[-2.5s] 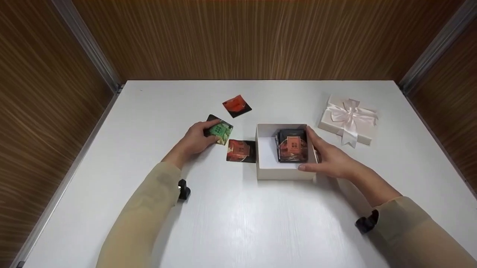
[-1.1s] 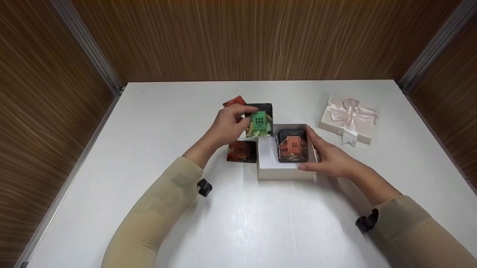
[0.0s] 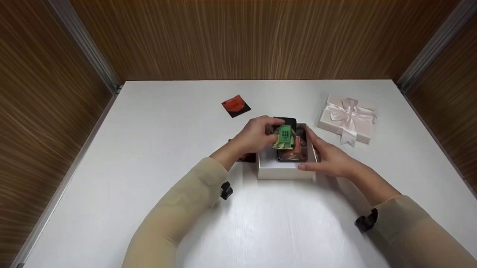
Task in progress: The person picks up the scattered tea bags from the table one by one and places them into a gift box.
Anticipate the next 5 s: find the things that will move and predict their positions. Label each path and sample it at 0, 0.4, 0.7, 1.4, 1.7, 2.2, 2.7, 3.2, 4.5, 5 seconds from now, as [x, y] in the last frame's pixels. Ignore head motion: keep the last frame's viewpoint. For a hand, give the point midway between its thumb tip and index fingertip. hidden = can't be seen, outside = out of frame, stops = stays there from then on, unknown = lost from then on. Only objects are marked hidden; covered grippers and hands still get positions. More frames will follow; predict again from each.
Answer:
green and black tea bag: [284, 134] [289, 138] [291, 140] [293, 143] [295, 143] [293, 143] [292, 155] stops
left hand: [284, 128] [290, 131] [291, 133] [293, 136] [294, 136] [294, 135] [295, 134] [284, 117] [241, 137] [243, 139]

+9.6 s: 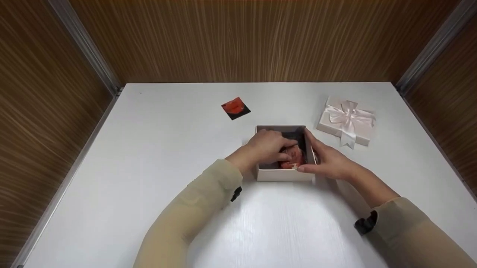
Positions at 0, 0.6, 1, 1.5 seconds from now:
left hand: [298, 149] [292, 131] [260, 110] [239, 108]

